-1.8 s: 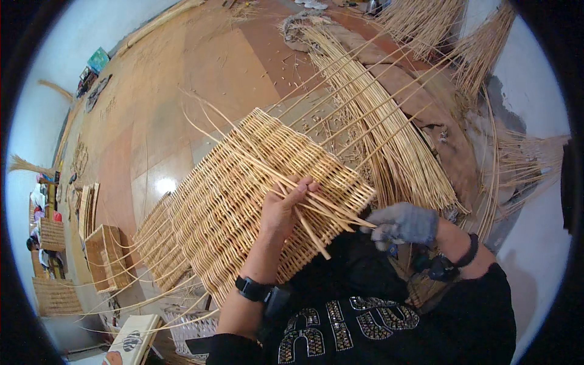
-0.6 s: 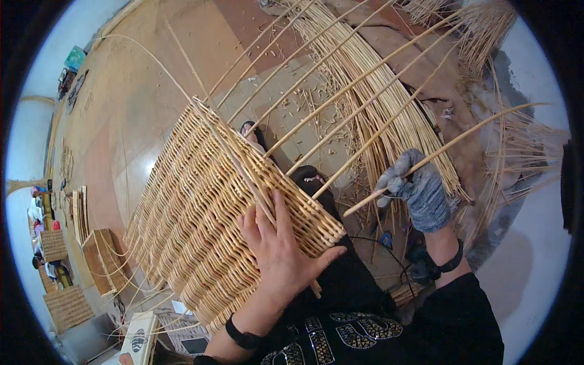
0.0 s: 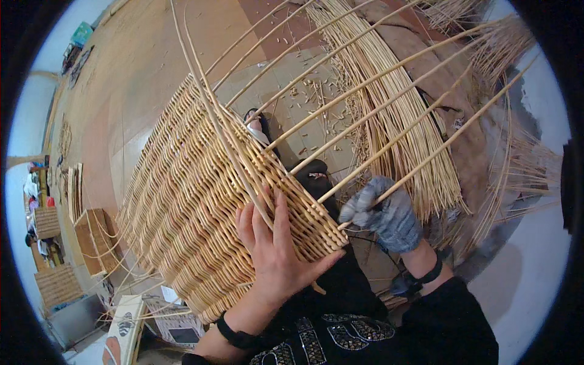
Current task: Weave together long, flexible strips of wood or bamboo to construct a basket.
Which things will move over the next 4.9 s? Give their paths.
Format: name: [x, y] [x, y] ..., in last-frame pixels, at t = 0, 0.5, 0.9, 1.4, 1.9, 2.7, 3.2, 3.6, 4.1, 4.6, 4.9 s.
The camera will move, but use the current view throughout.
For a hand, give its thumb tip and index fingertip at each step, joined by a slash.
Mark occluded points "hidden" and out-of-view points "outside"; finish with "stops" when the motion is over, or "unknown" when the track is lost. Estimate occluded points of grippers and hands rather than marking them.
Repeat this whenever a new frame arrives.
woven wicker basket base: [219, 201] [213, 206] [210, 222] [234, 237] [227, 218] [231, 202] [230, 194] [231, 189] stops
long willow rod: [438, 151] [448, 138] [440, 168] [435, 191] [335, 69] [387, 77] [385, 78] [380, 77] stops
long willow rod: [224, 119] [222, 127] [203, 170] [415, 178] [323, 57] [346, 81] [343, 82] [338, 81] stops
long pale willow rod: [217, 128] [219, 122] [205, 185] [430, 191] [339, 61] [360, 94] [357, 92] stops
dark blade tool with wooden handle: hidden hidden hidden hidden hidden [370, 261] [388, 242] [366, 238] [368, 237] [368, 237] [373, 230]
left hand: [332, 250]/[276, 193] [337, 251]/[286, 198] [248, 250]/[275, 216] [315, 259]/[351, 219] [255, 207]/[254, 154] [302, 212]/[319, 149] [301, 221]/[328, 148] [299, 214]/[329, 143] stops
right hand: [365, 208]/[362, 203] [408, 173]/[391, 213] [426, 180]/[416, 194] [236, 294]/[234, 270] [337, 231]/[327, 238] [368, 268]/[367, 255] [413, 246]/[380, 241] [371, 270]/[370, 236] [379, 270]/[374, 231] [377, 266]/[370, 234] [390, 257]/[379, 225]

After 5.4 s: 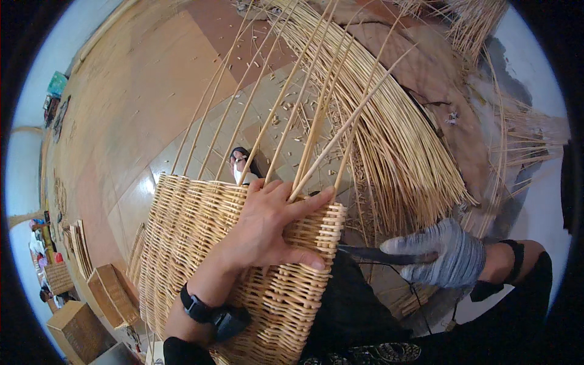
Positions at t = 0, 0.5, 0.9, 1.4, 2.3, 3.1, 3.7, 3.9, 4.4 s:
woven wicker basket base: [235, 265] [225, 267] [223, 269] [221, 266] [227, 254] [225, 278] [209, 339] [209, 339] [230, 285]
long willow rod: [361, 102] [354, 93] [351, 98] [346, 100] [348, 104] [359, 106] [403, 107] [392, 107] [379, 108]
long willow rod: [315, 128] [309, 121] [306, 125] [304, 128] [307, 133] [307, 135] [382, 183] [412, 161] [447, 289]
long pale willow rod: [339, 134] [335, 131] [332, 136] [329, 137] [329, 138] [333, 138] [362, 204] [372, 173] [299, 137]
dark blade tool with wooden handle: [388, 256] [389, 247] [384, 243] [383, 238] [388, 249] [374, 241] [386, 271] [395, 293] [388, 255]
left hand: [320, 266]/[328, 192] [318, 262]/[324, 193] [319, 265]/[326, 188] [317, 266]/[325, 188] [319, 262]/[327, 191] [312, 261]/[323, 196] [304, 292]/[333, 260] [326, 290]/[357, 267] [312, 241]/[313, 190]
right hand: [401, 276]/[382, 239] [396, 255]/[378, 241] [398, 257]/[377, 225] [397, 253]/[371, 237] [387, 253]/[374, 237] [382, 255]/[378, 263] [347, 252]/[345, 219] [360, 234]/[349, 219] [434, 288]/[441, 286]

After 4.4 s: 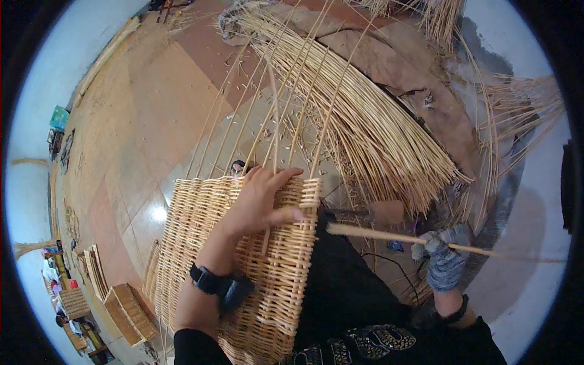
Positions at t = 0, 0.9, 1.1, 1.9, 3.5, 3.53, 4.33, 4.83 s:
woven wicker basket base: [235, 260] [239, 253] [241, 247] [229, 244] [245, 242] stops
long willow rod: [335, 96] [325, 103] [330, 106] [320, 88] [347, 104] [347, 105] [342, 107] [340, 104]
long willow rod: [438, 243] [436, 282] [449, 279] [447, 258] [426, 230] [426, 229] [422, 228] [421, 222]
long pale willow rod: [276, 128] [278, 132] [284, 132] [280, 117] [298, 125] [298, 126] [294, 131] [294, 130]
dark blade tool with wooden handle: [367, 213] [373, 224] [373, 222] [368, 205] [368, 266] [368, 267] [365, 269] [363, 267]
left hand: [299, 209]/[294, 168] [297, 242]/[302, 179] [298, 246]/[308, 185] [301, 236]/[305, 169] [312, 230]/[315, 170] [312, 229]/[315, 170] [311, 229]/[313, 169] [313, 228]/[316, 164]
right hand: [424, 243]/[432, 241] [440, 232]/[443, 237] [438, 228]/[440, 233] [467, 229]/[461, 230] [382, 286]/[371, 259] [382, 287]/[370, 260] [377, 290]/[367, 261] [379, 288]/[364, 263]

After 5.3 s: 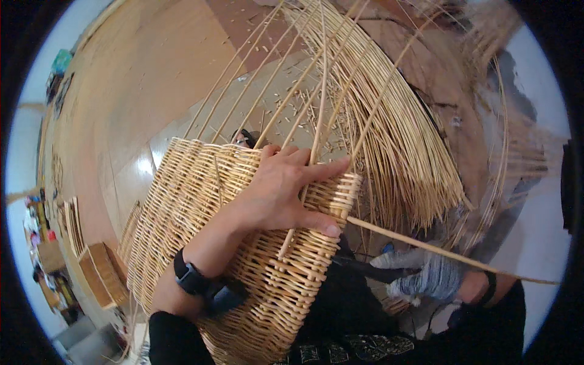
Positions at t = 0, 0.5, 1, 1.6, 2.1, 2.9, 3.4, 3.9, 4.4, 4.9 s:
woven wicker basket base: [239, 242] [223, 237] [213, 259] [204, 307] [222, 269] [212, 256] [215, 254] [227, 257] [232, 241] [237, 228]
long willow rod: [387, 82] [368, 80] [381, 97] [431, 95] [392, 87] [359, 75] [366, 70] [415, 108] [398, 105] [381, 102]
long willow rod: [447, 254] [443, 254] [444, 260] [467, 282] [469, 254] [460, 232] [442, 221] [460, 245] [449, 237] [438, 230]
long pale willow rod: [322, 109] [315, 109] [308, 115] [478, 281] [450, 292] [446, 272] [473, 256] [443, 285] [439, 279] [434, 272]
dark blade tool with wooden handle: [376, 272] [365, 261] [358, 278] [380, 292] [386, 253] [402, 291] [409, 310] [356, 306] [357, 302] [366, 278]
left hand: [334, 235]/[344, 161] [331, 232]/[340, 163] [329, 234]/[341, 166] [350, 325]/[411, 276] [307, 260]/[321, 178] [309, 255]/[324, 177] [311, 214]/[324, 167] [288, 314]/[304, 228] unknown
right hand: [387, 288]/[370, 262] [367, 277]/[353, 253] [371, 298]/[355, 303] [427, 307]/[415, 275] [444, 288]/[432, 285] [382, 257]/[384, 249] [397, 327]/[392, 306] [364, 329]/[362, 297] [367, 323]/[360, 292] [384, 295]/[365, 276]

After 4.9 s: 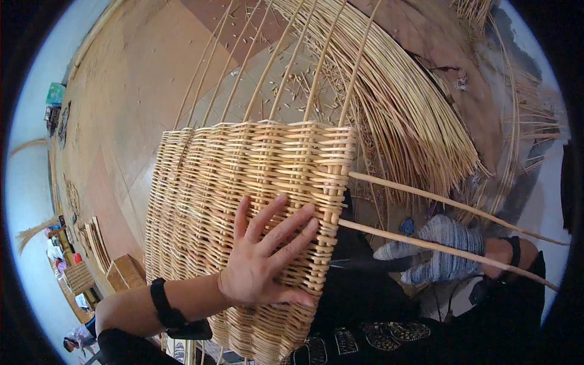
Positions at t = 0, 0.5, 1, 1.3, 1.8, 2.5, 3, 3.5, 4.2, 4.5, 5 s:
woven wicker basket base: [239, 224] [242, 220] [244, 221] [244, 217] [243, 221] [234, 235] [228, 190] [234, 193] [231, 199] [232, 204] [235, 229]
long willow rod: [359, 59] [334, 50] [320, 50] [318, 47] [324, 40] [380, 13] [368, 10] [357, 9] [351, 13] [357, 3] [350, 8]
long willow rod: [456, 204] [453, 185] [439, 176] [438, 168] [445, 168] [519, 209] [493, 176] [488, 179] [485, 170] [499, 178] [525, 215]
long pale willow rod: [456, 253] [453, 246] [452, 230] [453, 224] [457, 213] [524, 249] [493, 232] [476, 232] [481, 223] [506, 232] [541, 256]
dark blade tool with wooden handle: [381, 265] [376, 251] [382, 264] [372, 261] [371, 263] [372, 237] [387, 242] [390, 246] [386, 239] [386, 233] [390, 243]
bunch of willow rods: hidden hidden hidden hidden hidden hidden hidden hidden [386, 41] [412, 29] [546, 284]
left hand: [313, 304]/[313, 223] [314, 294]/[310, 210] [315, 292]/[311, 209] [315, 291]/[312, 205] [315, 285]/[307, 205] [315, 281]/[306, 194] [308, 279]/[293, 199] [308, 283]/[297, 206] [305, 274]/[292, 198] [310, 264]/[297, 187] [311, 253]/[306, 180]
right hand: [403, 282]/[380, 262] [397, 264]/[379, 249] [391, 258]/[380, 248] [381, 257]/[358, 235] [377, 270]/[362, 245] [381, 266]/[375, 251] [424, 142]/[434, 135] [419, 129]/[428, 127] [438, 118]/[443, 119] [461, 129]/[467, 131] unknown

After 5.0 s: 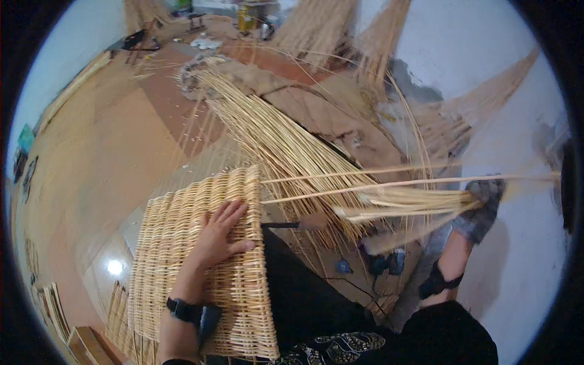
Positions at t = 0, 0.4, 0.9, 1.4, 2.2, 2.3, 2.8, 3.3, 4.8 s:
long willow rod: [260, 116] [258, 119] [258, 119] [258, 119] hidden hidden hidden [253, 119] [252, 126]
long willow rod: [365, 172] [364, 172] [362, 172] [362, 172] [316, 165] [313, 162] [319, 165] [317, 154] [312, 155]
long pale willow rod: [401, 183] [386, 184] [362, 184] [362, 184] [329, 180] [324, 178] [330, 180] [321, 170] [320, 171]
dark blade tool with wooden handle: [297, 224] [296, 224] [296, 224] [296, 224] [289, 220] [287, 218] [292, 224] [297, 230] [301, 253]
bunch of willow rods: [447, 201] [280, 161] [203, 133] [163, 165] [229, 171] [228, 172] [226, 172] [224, 164] [224, 179]
long yellowish willow rod: hidden hidden [217, 131] [354, 234] [344, 213] [341, 212] [344, 205] [337, 203] [331, 198]
left hand: [255, 248]/[244, 206] [164, 209]/[191, 185] [230, 216]/[235, 212] [210, 206]/[210, 201] [248, 232]/[242, 205] [247, 230]/[242, 205] [248, 229]/[245, 204] [244, 225]/[233, 196] [258, 273]/[239, 222]
right hand: [491, 193]/[495, 183] [315, 153]/[280, 106] [207, 183]/[221, 182] [348, 237]/[341, 239] [308, 224]/[315, 223] [305, 224]/[311, 222] [305, 232]/[301, 225] [306, 255]/[305, 247] [309, 254]/[298, 241]

